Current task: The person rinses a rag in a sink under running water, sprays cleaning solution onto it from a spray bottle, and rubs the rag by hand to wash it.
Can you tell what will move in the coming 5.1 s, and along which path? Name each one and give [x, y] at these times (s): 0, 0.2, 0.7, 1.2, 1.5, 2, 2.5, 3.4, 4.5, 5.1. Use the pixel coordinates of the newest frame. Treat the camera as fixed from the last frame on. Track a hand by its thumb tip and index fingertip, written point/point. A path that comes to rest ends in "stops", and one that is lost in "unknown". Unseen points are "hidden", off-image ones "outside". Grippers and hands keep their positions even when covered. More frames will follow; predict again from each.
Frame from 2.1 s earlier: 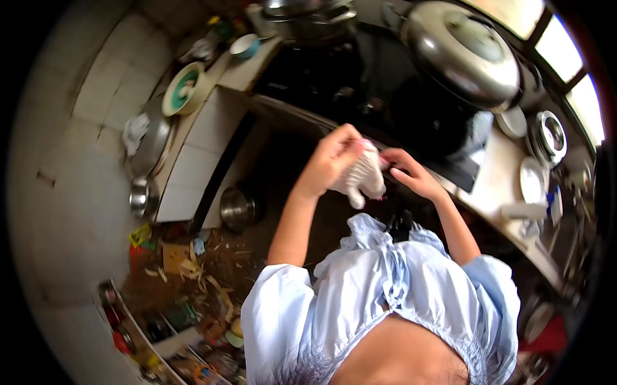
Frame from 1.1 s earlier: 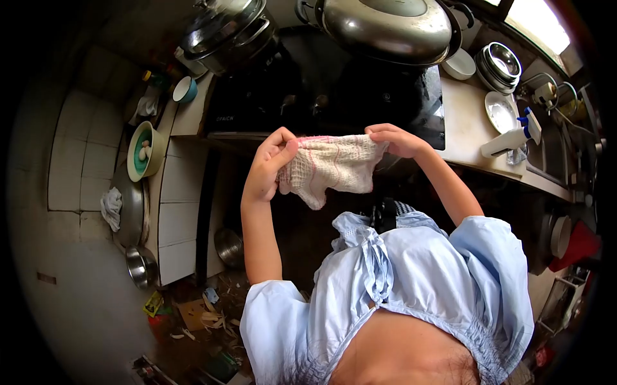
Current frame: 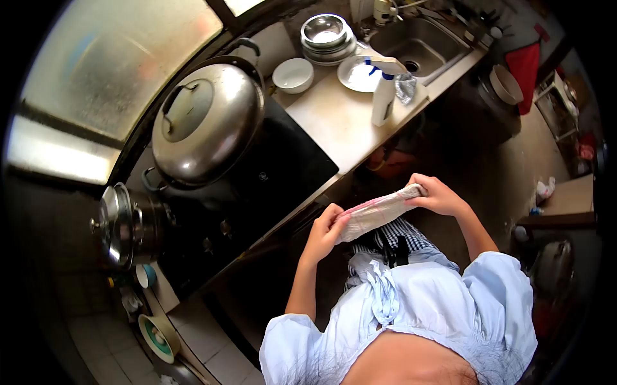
white rag with pink trim: [376, 212] [423, 199] [468, 131] [479, 84] [459, 39] [445, 66] [455, 57] [456, 55] [459, 51] [451, 59]
left hand: [351, 211]/[347, 215] [399, 194]/[392, 197] [458, 127]/[452, 131] [465, 65]/[461, 67] [446, 36]/[443, 40] [446, 80]/[439, 62] [456, 71]/[449, 51] [456, 71]/[453, 55] [462, 65]/[457, 50] [451, 75]/[448, 57]
right hand: [412, 199]/[416, 190] [450, 192]/[455, 186] [485, 129]/[487, 126] [486, 81]/[489, 81] [471, 48]/[472, 47] [458, 77]/[456, 73] [469, 67]/[467, 63] [463, 59]/[459, 47] [467, 62]/[464, 46] [454, 69]/[444, 51]

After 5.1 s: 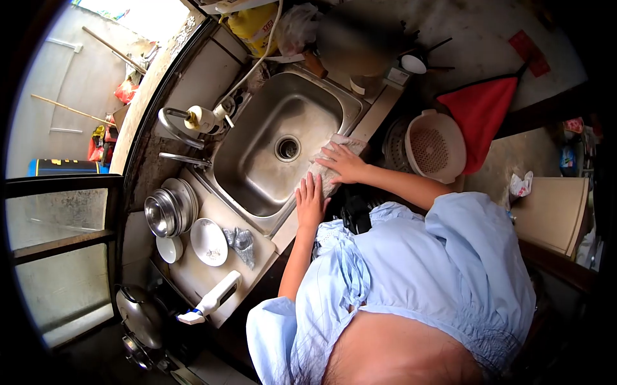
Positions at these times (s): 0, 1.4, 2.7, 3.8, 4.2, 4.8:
white rag with pink trim: [329, 167] [318, 138] [311, 186] [325, 158] [316, 180] [278, 169]
left hand: [327, 198]/[318, 173] [287, 154]/[290, 145] [301, 201]/[289, 188] [330, 168]/[314, 155] [307, 192]/[296, 178] [270, 175]/[269, 169]
right hand: [334, 180]/[317, 156] [366, 110]/[369, 106] [308, 202]/[296, 180] [333, 162]/[325, 142] [309, 177]/[314, 164] [275, 160]/[274, 153]

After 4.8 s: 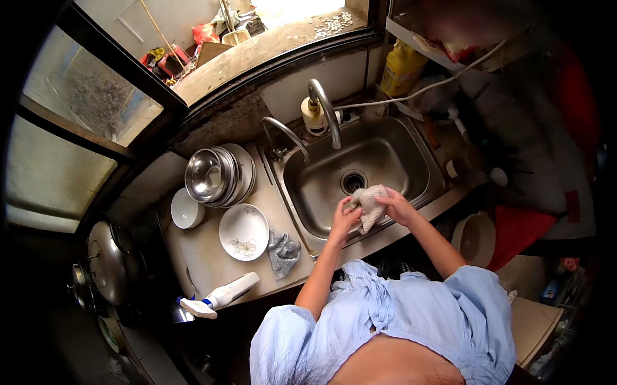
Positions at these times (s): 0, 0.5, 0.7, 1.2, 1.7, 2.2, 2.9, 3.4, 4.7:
white rag with pink trim: [368, 204] [355, 186] [351, 158] [352, 207] [353, 200] [342, 185] [347, 174] [343, 160] [341, 156]
left hand: [359, 205]/[355, 198] [337, 205]/[331, 198] [334, 215]/[330, 207] [333, 216]/[331, 210] [362, 207]/[350, 187] [335, 175]/[337, 170] [321, 160]/[337, 156] [320, 144]/[335, 138] [352, 148]/[343, 146]
right hand: [377, 197]/[373, 188] [355, 172]/[355, 169] [346, 167]/[346, 158] [364, 208]/[361, 208] [361, 197]/[360, 195] [363, 158]/[366, 165] [320, 137]/[331, 132] [324, 140]/[329, 143] [337, 144]/[325, 150]

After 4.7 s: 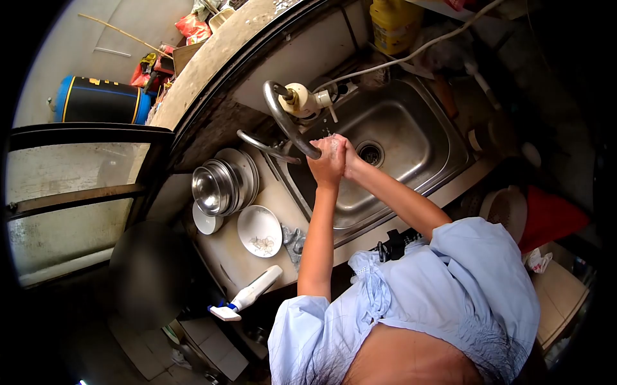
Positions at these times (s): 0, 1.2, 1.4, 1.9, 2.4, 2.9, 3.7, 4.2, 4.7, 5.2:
white rag with pink trim: [335, 146] [346, 152] [341, 148] [337, 153] [343, 152] [321, 145] [341, 132] [319, 144] hidden hidden
left hand: [343, 139]/[334, 138] [366, 150]/[345, 136] [358, 140]/[343, 141] [308, 135]/[320, 133] [358, 153]/[340, 138] [325, 135]/[329, 140] [343, 133]/[335, 125] [316, 137]/[326, 132] [324, 125]/[338, 121] [310, 145]/[325, 139]
right hand: [331, 129]/[319, 141] [342, 129]/[331, 138] [335, 132]/[326, 141] [346, 133]/[329, 141] [336, 132]/[326, 141] [323, 134]/[323, 142] [339, 131]/[330, 129] [317, 142]/[316, 138] [328, 139]/[329, 142] [313, 147]/[315, 138]

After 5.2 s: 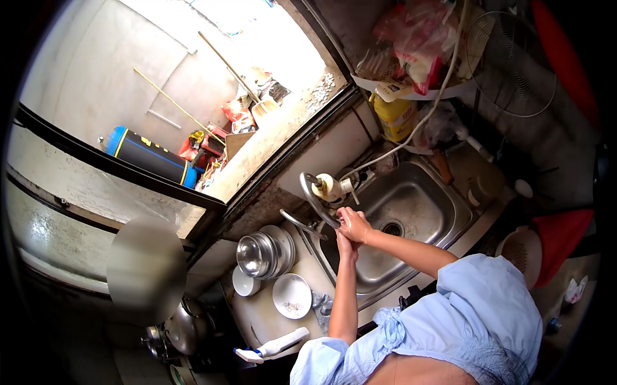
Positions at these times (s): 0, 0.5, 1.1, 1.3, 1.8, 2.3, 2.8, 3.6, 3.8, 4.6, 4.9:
white rag with pink trim: hidden hidden [349, 229] [356, 250] [366, 222] [365, 225] [348, 234] [363, 217] [365, 223] [357, 225] [354, 226]
left hand: [336, 221]/[348, 217] [357, 211]/[358, 205] [335, 230]/[347, 225] [343, 232]/[350, 233] [355, 214]/[353, 211] [378, 222]/[365, 218] [339, 211]/[346, 222] [369, 219]/[362, 209] [364, 216]/[360, 219] [350, 228]/[365, 228] [346, 220]/[355, 212]
right hand: [338, 222]/[339, 215] [364, 202]/[361, 208] [335, 241]/[341, 233] [344, 222]/[349, 224] [360, 204]/[354, 210] [359, 215]/[356, 222] [348, 215]/[341, 227] [354, 211]/[348, 217] [361, 205]/[354, 220] [343, 234]/[352, 231] [347, 213]/[350, 207]

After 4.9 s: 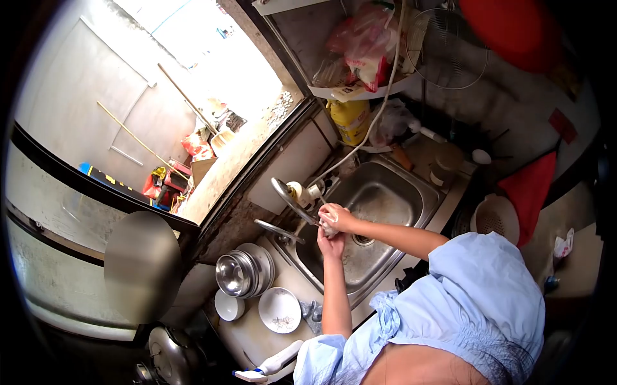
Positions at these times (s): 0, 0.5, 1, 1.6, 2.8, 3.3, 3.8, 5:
white rag with pink trim: [329, 226] hidden hidden [333, 235] [338, 238] [338, 237] [346, 227] [331, 226]
left hand: [320, 222]/[327, 213] [340, 218]/[335, 213] [326, 218]/[331, 223] [327, 230]/[328, 227] [326, 215]/[325, 215] [314, 228]/[315, 229] [328, 229]/[325, 229] [326, 219]/[319, 221]
right hand: [320, 214]/[322, 210] [332, 211]/[327, 221] [325, 223]/[333, 225] [330, 228]/[331, 219] [341, 226]/[339, 222] [354, 226]/[350, 218] [332, 234]/[325, 225] [337, 216]/[322, 217]

